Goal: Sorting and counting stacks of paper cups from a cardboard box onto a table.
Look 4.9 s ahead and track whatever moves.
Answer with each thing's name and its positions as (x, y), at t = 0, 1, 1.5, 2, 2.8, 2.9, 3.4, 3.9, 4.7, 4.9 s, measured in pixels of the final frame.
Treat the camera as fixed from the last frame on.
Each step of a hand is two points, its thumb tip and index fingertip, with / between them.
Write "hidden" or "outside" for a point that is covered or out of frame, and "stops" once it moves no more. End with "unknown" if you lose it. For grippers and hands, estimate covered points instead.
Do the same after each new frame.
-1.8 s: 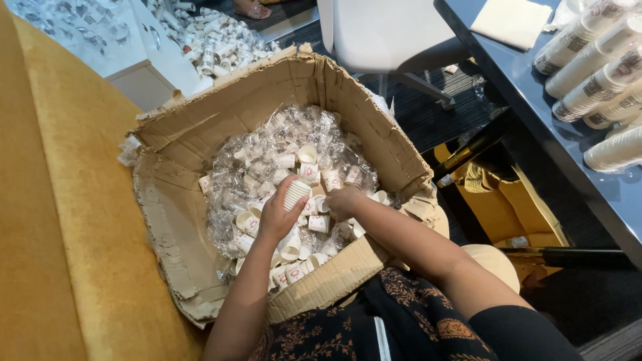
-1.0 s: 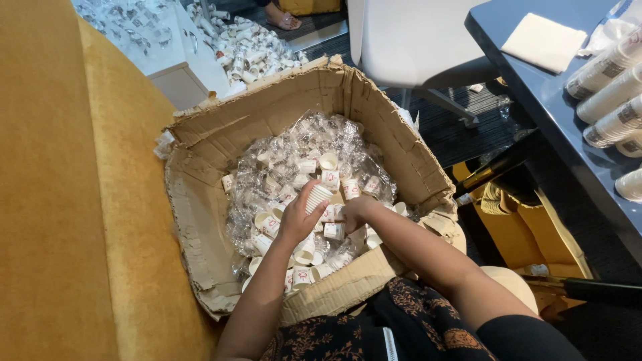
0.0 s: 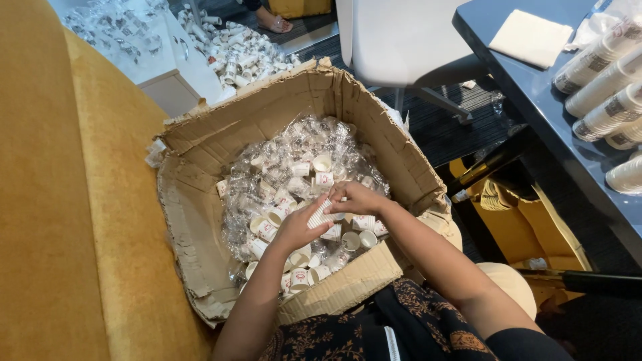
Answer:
tall stack of white paper cups: (320, 214) (306, 201) (312, 200) (310, 199) (305, 195) (305, 196) (306, 196) (312, 201) stops
white paper cup with red logo: hidden hidden hidden hidden hidden hidden (356, 181) (319, 183) hidden hidden
white paper cup with red logo: hidden hidden hidden hidden hidden hidden hidden hidden (340, 231) (338, 213)
left hand: (331, 226)/(325, 193) (312, 205)/(302, 180) (318, 206)/(308, 180) (317, 206)/(306, 179) (313, 199)/(298, 175) (314, 199)/(300, 175) (313, 200)/(300, 176) (317, 208)/(311, 182) stops
right hand: (330, 214)/(331, 208) (356, 251)/(358, 243) (361, 247)/(360, 245) (341, 214)/(342, 193) (352, 172)/(354, 152) (357, 177)/(355, 161) (350, 188)/(359, 172) (320, 185)/(314, 174) (343, 229)/(336, 227) (341, 208)/(336, 205)

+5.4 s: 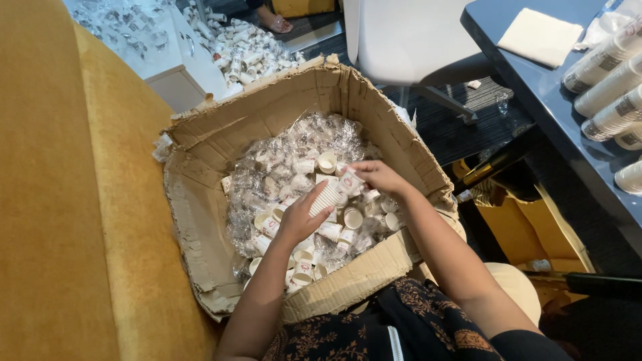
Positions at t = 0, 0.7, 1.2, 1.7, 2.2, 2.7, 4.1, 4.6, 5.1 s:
white paper cup with red logo: (352, 218) (352, 218) (354, 188) (351, 173) hidden hidden hidden hidden hidden
left hand: (331, 209)/(324, 180) (323, 200)/(313, 172) (324, 201)/(318, 173) (335, 208)/(333, 178) (333, 211)/(331, 181) (325, 202)/(320, 174) stops
right hand: (352, 173)/(344, 171) (351, 213)/(348, 205) (360, 182)/(358, 179) (358, 162)/(350, 157) (342, 188)/(331, 185) (355, 165)/(350, 160) (351, 207)/(348, 202) (362, 234)/(350, 211) (347, 179)/(336, 163)

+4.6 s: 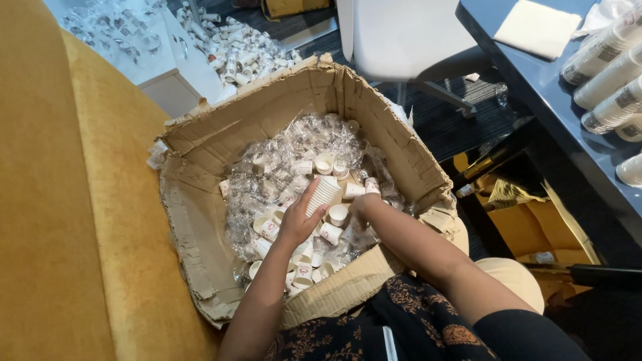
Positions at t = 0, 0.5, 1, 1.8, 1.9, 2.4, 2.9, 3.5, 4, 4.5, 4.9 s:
white paper cup with red logo: hidden (339, 174) (331, 187) hidden hidden hidden hidden hidden hidden hidden hidden
right hand: (364, 236)/(351, 213) (346, 183)/(334, 167) (334, 191)/(314, 174) (349, 207)/(351, 195) (351, 208)/(353, 193) (332, 177)/(335, 187) (357, 218)/(346, 211) (338, 170)/(337, 158) (354, 215)/(350, 196) (363, 224)/(358, 212) (352, 166)/(358, 156)

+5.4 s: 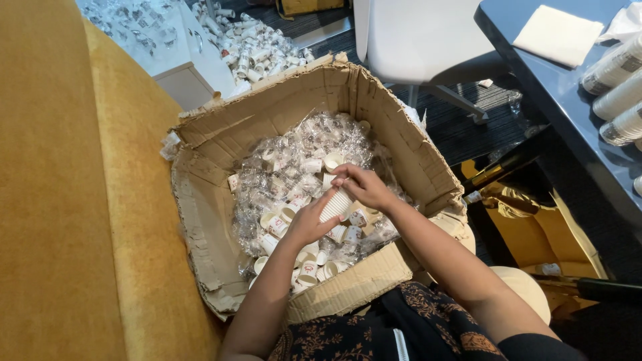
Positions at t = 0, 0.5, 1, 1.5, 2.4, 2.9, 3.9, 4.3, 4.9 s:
tall stack of white paper cups: (336, 204) (334, 194) (334, 194) (330, 188) (338, 204) (317, 191) (326, 195) (397, 199) outside
left hand: (340, 219)/(334, 185) (338, 211)/(329, 177) (339, 209)/(328, 176) (335, 203)/(322, 169) (346, 219)/(337, 181) (318, 186)/(307, 165) (311, 181)/(333, 175) (372, 176)/(382, 162) (587, 283)/(592, 278)
right hand: (339, 183)/(334, 173) (376, 227)/(375, 220) (360, 158)/(367, 153) (357, 177)/(363, 162) (340, 183)/(333, 169) (356, 170)/(369, 137) (327, 224)/(319, 183) (378, 216)/(401, 178) outside

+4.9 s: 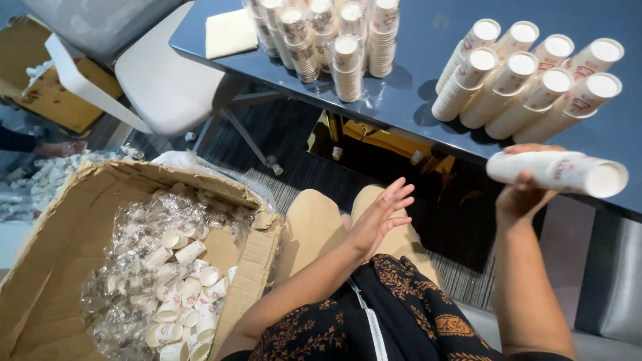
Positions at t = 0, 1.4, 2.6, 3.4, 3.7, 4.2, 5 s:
short stack of white paper cups: hidden hidden hidden (245, 309) (225, 288) (216, 290) (225, 287)
left hand: (388, 195)/(402, 180) (205, 304)/(169, 286) (245, 324)/(236, 312) (251, 334)/(240, 318) (238, 304)/(214, 277) (229, 298)/(205, 286) (236, 302)/(209, 287)
right hand: (522, 177)/(538, 151) (495, 185)/(487, 174) (263, 264)/(256, 253) (258, 267)/(252, 255) (235, 288)/(216, 275) (197, 249)/(199, 238) (198, 249)/(200, 236)

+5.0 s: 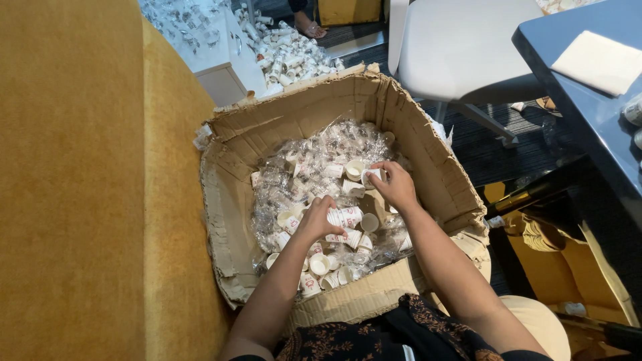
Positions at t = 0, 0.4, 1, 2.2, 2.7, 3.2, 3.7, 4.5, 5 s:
short stack of white paper cups: (344, 217) (351, 219) (341, 208) (332, 207) (327, 204) (333, 199) (341, 200) (333, 200) (353, 206)
white paper cup with red logo: hidden hidden hidden hidden (353, 207) (369, 189) hidden hidden hidden
left hand: (342, 235)/(334, 205) (349, 229)/(343, 207) (336, 197)/(334, 194) (334, 203)/(328, 194) (338, 198)/(327, 198) (347, 206)/(327, 188) (356, 215)/(340, 178) (343, 210)/(333, 193) (361, 212)/(350, 178)
right hand: (368, 175)/(374, 167) (367, 177)/(374, 170) (368, 178)/(374, 170) (348, 223)/(343, 197) (356, 220)/(360, 210) (362, 195)/(365, 182) (342, 199)/(355, 197) (356, 239)/(350, 221) (352, 195)/(359, 190)

